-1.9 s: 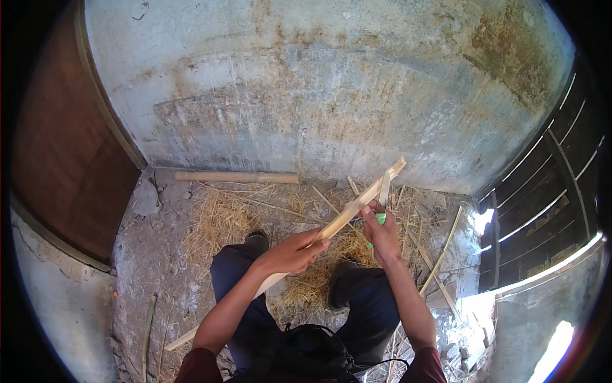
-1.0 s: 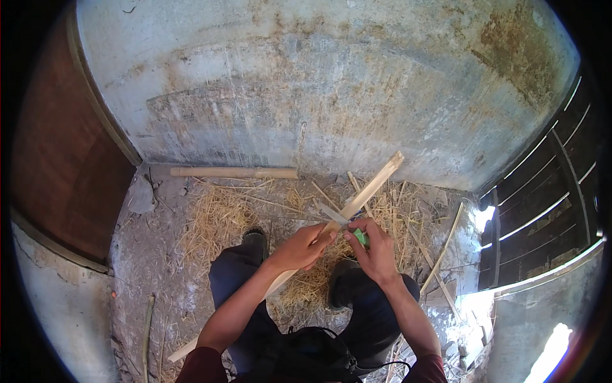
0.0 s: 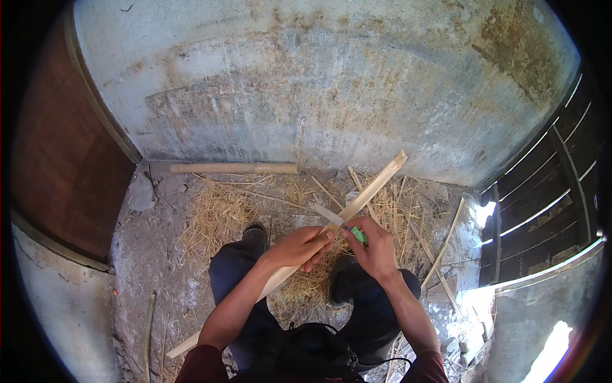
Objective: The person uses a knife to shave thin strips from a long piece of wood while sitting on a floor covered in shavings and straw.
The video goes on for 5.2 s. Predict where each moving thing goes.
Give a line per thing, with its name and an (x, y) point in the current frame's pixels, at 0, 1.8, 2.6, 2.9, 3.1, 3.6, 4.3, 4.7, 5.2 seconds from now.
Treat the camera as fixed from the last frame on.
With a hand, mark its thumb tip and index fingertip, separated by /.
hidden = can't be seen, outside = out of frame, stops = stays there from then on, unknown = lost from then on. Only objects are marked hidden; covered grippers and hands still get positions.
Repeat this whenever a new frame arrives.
long bamboo strip: (330, 228) (331, 235) (301, 263) (294, 262) (299, 255) (318, 251) (309, 247) (308, 247) (354, 186)
green-handled knife: (342, 224) (358, 218) (382, 204) (373, 202) (368, 221) (373, 211) (430, 206) (434, 205) (353, 238)
left hand: (333, 234)/(325, 250) (331, 243)/(319, 258) (296, 275)/(285, 286) (292, 273)/(283, 288) (296, 262)/(288, 282) (317, 261)/(310, 272) (227, 304)/(213, 272) (230, 286)/(223, 290) (302, 268)/(295, 278)
right hand: (347, 233)/(353, 224) (358, 226)/(364, 223) (383, 210)/(387, 210) (372, 220)/(376, 212) (366, 224)/(373, 210) (356, 220)/(350, 222) (420, 196)/(415, 203) (431, 196)/(420, 197) (355, 245)/(367, 236)

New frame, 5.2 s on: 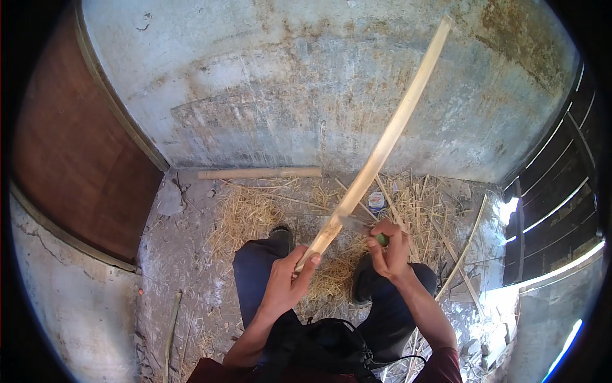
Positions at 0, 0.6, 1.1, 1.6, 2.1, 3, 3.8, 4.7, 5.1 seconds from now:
long bamboo strip: (365, 179) (380, 184) (389, 193) (391, 193) (384, 195) (376, 192) (368, 195) stops
green-handled knife: (366, 229) (362, 235) (364, 234) (362, 240) (365, 233) (353, 234) (370, 215) (357, 231) (369, 219)
left hand: (318, 258)/(312, 268) (328, 261)/(327, 265) (329, 264)/(333, 259) (326, 264)/(331, 268) (322, 263)/(324, 266) (325, 266)/(319, 271) (319, 272)/(314, 276) (317, 273)/(312, 278) (313, 270)/(308, 277)
right hand: (369, 236)/(379, 227) (364, 236)/(366, 220) (371, 238)/(369, 229) (370, 243)/(368, 234) (371, 236)/(372, 229) (354, 240)/(362, 236) (365, 225)/(372, 227) (362, 230)/(366, 231) (367, 222)/(375, 224)

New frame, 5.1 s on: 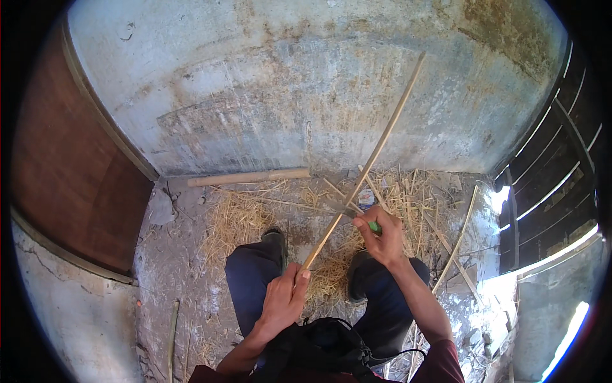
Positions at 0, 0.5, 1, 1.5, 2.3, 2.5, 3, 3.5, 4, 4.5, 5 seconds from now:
long bamboo strip: (353, 194) (353, 192) (347, 194) (348, 195) (350, 195) (351, 193) (351, 198) (355, 190) (363, 196) (344, 184) (350, 185)
green-handled knife: (357, 216) (334, 240) (345, 228) (357, 214) (339, 235) (335, 240) (362, 208) (357, 231) (376, 207) (344, 232) (329, 248)
left hand: (304, 271)/(300, 278) (315, 269)/(306, 271) (313, 274)/(305, 275) (311, 276)/(303, 281) (307, 276)/(299, 280) (309, 270)/(299, 280) (314, 277)/(301, 287) (301, 268)/(298, 287) (315, 266)/(321, 278) (305, 256)/(311, 273) (308, 256)/(312, 277)
right hand: (355, 220)/(363, 222) (336, 248)/(345, 243) (343, 234)/(354, 234) (351, 224)/(362, 225) (339, 242)/(351, 241) (336, 247)/(348, 244) (359, 213)/(368, 218) (341, 231)/(353, 211) (350, 219)/(351, 217) (343, 240)/(353, 225) (332, 257)/(342, 251)

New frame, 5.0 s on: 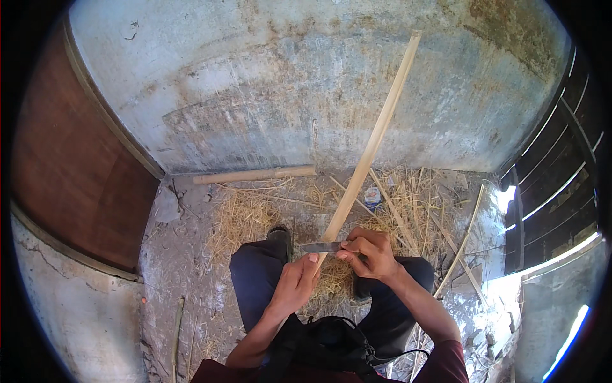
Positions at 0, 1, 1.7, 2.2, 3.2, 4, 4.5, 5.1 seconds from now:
long bamboo strip: (356, 183) (359, 188) (368, 193) (369, 197) (349, 193) (357, 199) (356, 208) (362, 211)
green-handled knife: (335, 247) (350, 232) (357, 232) (358, 231) (342, 233) (361, 219) (379, 203) (387, 198)
left hand: (314, 254)/(317, 276) (309, 260)/(310, 284) (320, 260)/(320, 269) (318, 272)/(318, 280) (303, 256)/(305, 279) (308, 266)/(308, 289) (303, 276)/(304, 296) (291, 289)/(292, 299)
right hand: (337, 255)/(348, 250) (348, 239)/(359, 235) (360, 230)/(359, 222) (367, 223)/(367, 216) (342, 244)/(352, 229) (358, 225)/(370, 227) (374, 206)/(385, 212) (382, 204)/(393, 209)

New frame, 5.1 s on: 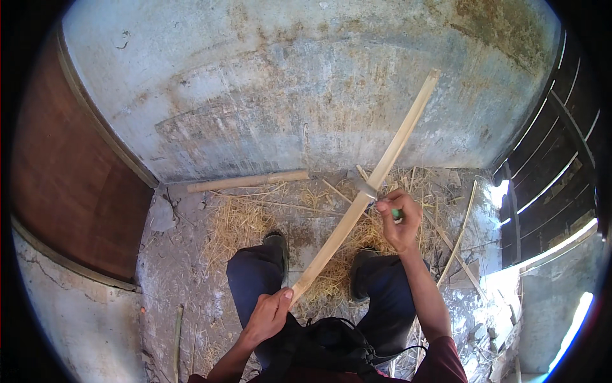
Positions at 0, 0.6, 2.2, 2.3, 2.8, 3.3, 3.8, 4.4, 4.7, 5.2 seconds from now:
long bamboo strip: (355, 212) (353, 212) (347, 205) (358, 204) (364, 208) (362, 207) (337, 192) (352, 198) stops
green-handled knife: (379, 198) (381, 195) (380, 197) (382, 197) (392, 194) (388, 194) (338, 229) (325, 246) (327, 246) (330, 249)
left hand: (288, 291)/(290, 302) (276, 293)/(277, 305) (284, 283)/(283, 296) (290, 281)/(288, 292) (304, 278)/(299, 277) (309, 275)/(308, 276) (299, 253)/(301, 264) (315, 261)/(310, 261) (321, 260)/(310, 262) (324, 263)/(311, 260)
right hand: (375, 204)/(386, 209) (379, 202)/(387, 207) (366, 205)/(367, 193) (362, 207)/(362, 201) (371, 203)/(372, 211) (368, 203)/(369, 210) (341, 235)/(349, 225) (328, 256)/(336, 244) (328, 256)/(339, 248) (327, 258)/(343, 250)

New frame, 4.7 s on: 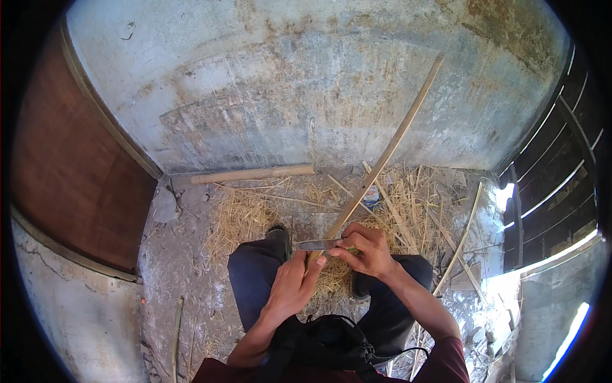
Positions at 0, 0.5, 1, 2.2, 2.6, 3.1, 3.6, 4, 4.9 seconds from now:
long bamboo strip: (359, 196) (362, 198) (363, 195) (362, 196) (362, 198) (362, 196) (361, 197) (355, 201) (341, 207)
green-handled knife: (331, 244) (334, 247) (335, 243) (335, 236) (338, 234) (342, 228) (341, 227) (368, 205) (355, 211)
left hand: (324, 258)/(313, 259) (327, 261)/(315, 257) (328, 259)/(317, 255) (322, 259)/(316, 262) (322, 258)/(316, 260) (323, 256)/(316, 257) (321, 256)/(314, 258) (313, 264)/(308, 266) (301, 268)/(295, 269)
right hand: (332, 254)/(343, 247) (331, 255)/(347, 249) (331, 251)/(346, 247) (335, 244)/(353, 245) (335, 243)/(352, 242) (339, 235)/(353, 234) (338, 235)/(352, 233) (362, 209)/(376, 215) (359, 218)/(363, 216)

